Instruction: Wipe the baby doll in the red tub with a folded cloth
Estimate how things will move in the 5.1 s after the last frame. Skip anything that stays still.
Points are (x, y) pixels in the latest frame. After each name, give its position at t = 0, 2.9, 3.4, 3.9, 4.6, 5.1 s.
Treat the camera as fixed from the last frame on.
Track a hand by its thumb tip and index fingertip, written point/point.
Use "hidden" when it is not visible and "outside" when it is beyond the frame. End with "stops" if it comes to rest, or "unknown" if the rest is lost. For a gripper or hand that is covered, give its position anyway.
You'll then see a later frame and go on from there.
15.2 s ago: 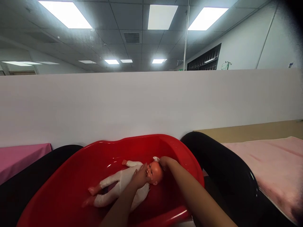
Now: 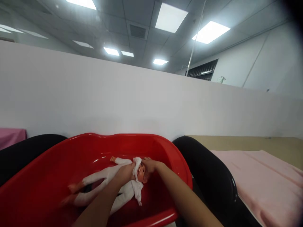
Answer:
white washcloth: (137, 177) (140, 174) (140, 174) stops
left hand: (136, 178)/(138, 167) (137, 176)/(141, 160) (140, 174)/(141, 163) (144, 174)/(147, 163) (138, 169)/(139, 166) (141, 168)/(143, 165)

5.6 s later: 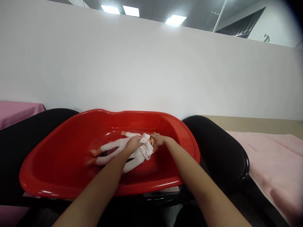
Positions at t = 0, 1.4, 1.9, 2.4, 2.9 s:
white washcloth: (146, 146) (139, 142) (112, 145) (134, 142) hidden
left hand: (144, 143)/(145, 140) (139, 143)/(144, 138) (116, 146)/(118, 141) (134, 147)/(139, 140) unknown

